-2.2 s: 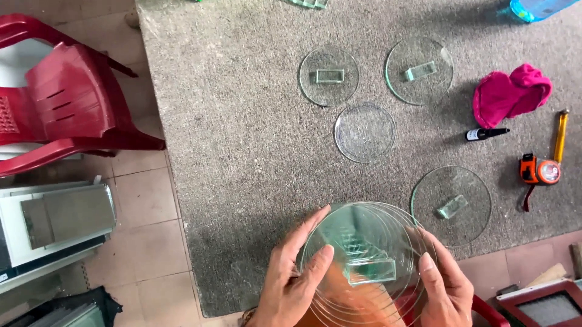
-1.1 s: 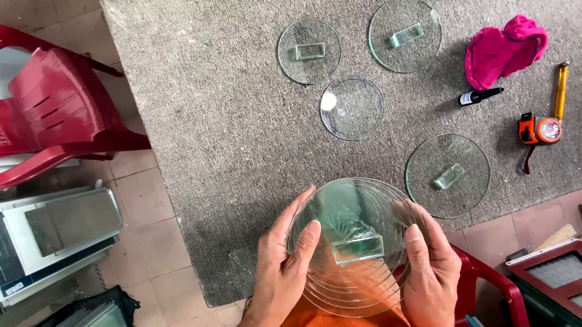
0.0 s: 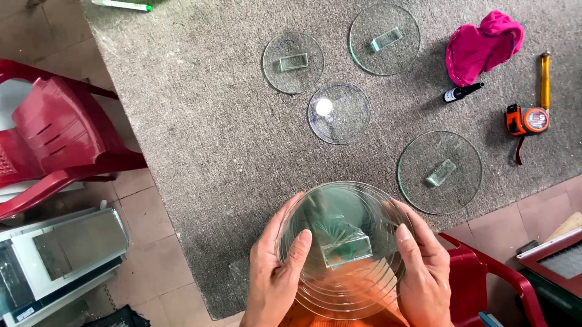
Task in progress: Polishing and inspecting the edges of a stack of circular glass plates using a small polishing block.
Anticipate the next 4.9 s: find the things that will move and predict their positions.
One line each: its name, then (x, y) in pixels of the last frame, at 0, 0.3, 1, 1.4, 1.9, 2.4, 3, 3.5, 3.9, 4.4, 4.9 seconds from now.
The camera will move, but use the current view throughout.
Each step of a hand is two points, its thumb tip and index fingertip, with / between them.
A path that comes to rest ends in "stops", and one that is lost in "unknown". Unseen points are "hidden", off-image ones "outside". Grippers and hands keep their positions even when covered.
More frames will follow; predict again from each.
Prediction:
left hand: (308, 230)/(301, 195) (308, 231)/(301, 195) (310, 234)/(294, 195) (309, 234)/(299, 199) (309, 233)/(299, 199) (309, 232)/(300, 199) (291, 234)/(292, 197) (300, 241)/(294, 198) stops

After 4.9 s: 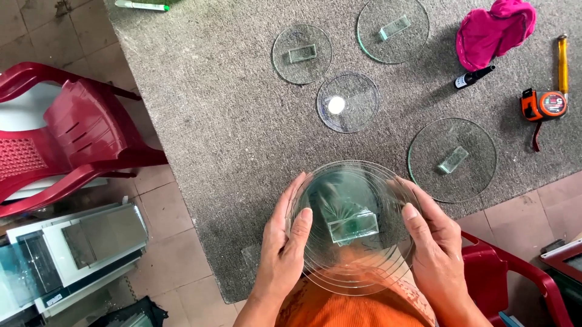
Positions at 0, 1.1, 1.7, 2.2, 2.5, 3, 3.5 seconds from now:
left hand: (307, 211)/(302, 174) (308, 210)/(304, 175) (306, 209)/(306, 176) (305, 208)/(304, 176) (305, 208)/(304, 176) (292, 210)/(301, 174) (303, 208)/(302, 175)
right hand: (407, 207)/(397, 179) (406, 206)/(396, 179) (406, 206)/(396, 180) (405, 207)/(396, 179) (406, 206)/(395, 179) (431, 209)/(404, 181) (422, 205)/(401, 182)

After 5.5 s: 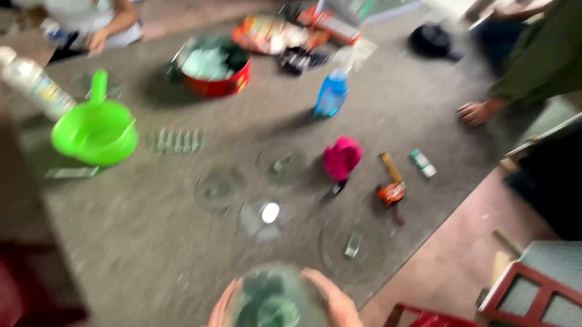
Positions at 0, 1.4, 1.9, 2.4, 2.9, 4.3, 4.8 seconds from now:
stack of circular glass plates: (277, 302) (266, 312) (269, 320) (273, 326) stops
left hand: outside/(227, 284) (211, 314)/(225, 281) (233, 308)/(232, 280) (236, 308)/(230, 283) (232, 307)/(231, 283) stops
right hand: (325, 303)/(305, 275) (326, 278)/(297, 272) (325, 276)/(290, 276) (324, 281)/(293, 276) (322, 279)/(298, 280) (310, 288)/(298, 275) (310, 289)/(298, 275)

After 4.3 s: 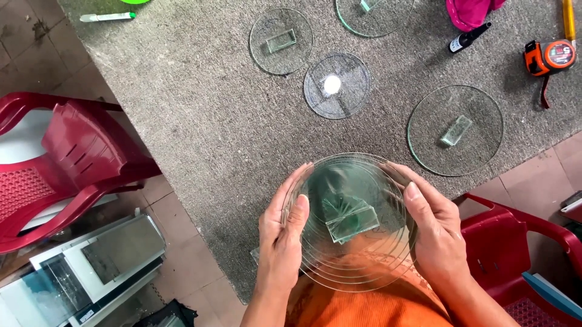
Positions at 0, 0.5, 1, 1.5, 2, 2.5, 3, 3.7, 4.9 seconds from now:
left hand: (303, 195)/(308, 166) (303, 195)/(308, 166) (303, 196)/(309, 167) (302, 196)/(310, 167) (305, 200)/(308, 166) (300, 201)/(306, 166) (301, 203)/(304, 167) (299, 203)/(306, 169) (250, 232)/(281, 187)
right hand: (409, 187)/(390, 166) (409, 188)/(391, 166) (409, 186)/(389, 166) (408, 187)/(390, 166) (412, 187)/(392, 166) (407, 188)/(391, 164) (407, 187)/(392, 164) (406, 188)/(391, 164) (463, 190)/(422, 169)

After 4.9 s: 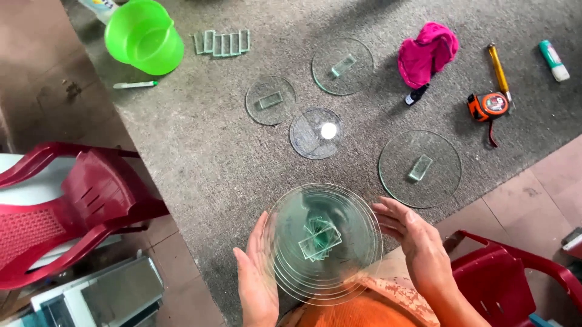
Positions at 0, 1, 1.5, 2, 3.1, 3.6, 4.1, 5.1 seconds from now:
left hand: (233, 250)/(264, 215) (285, 252)/(261, 267) (285, 250)/(260, 266) (281, 253)/(259, 267) (291, 263)/(267, 243) (285, 259)/(272, 235) stops
right hand: (409, 212)/(381, 198) (400, 183)/(402, 166) unknown

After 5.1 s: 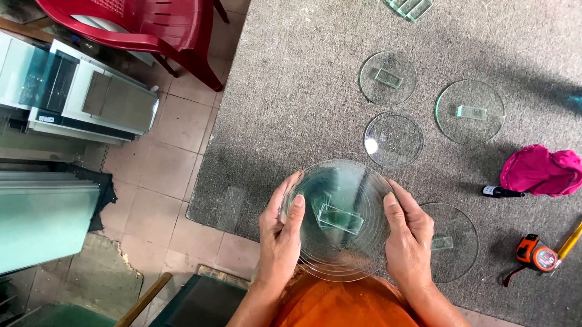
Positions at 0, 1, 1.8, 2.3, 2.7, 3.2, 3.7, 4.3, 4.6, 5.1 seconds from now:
left hand: (299, 199)/(299, 173) (299, 199)/(297, 174) (299, 199)/(299, 173) (299, 199)/(298, 174) (277, 203)/(291, 172) (265, 206)/(298, 174) (262, 209)/(301, 171) (272, 201)/(298, 172) stops
right hand: (389, 198)/(386, 182) (390, 197)/(386, 181) (389, 198)/(386, 182) (389, 197)/(386, 180) (416, 197)/(387, 171) (413, 199)/(385, 171) (415, 200)/(380, 170) (410, 197)/(382, 171) stops

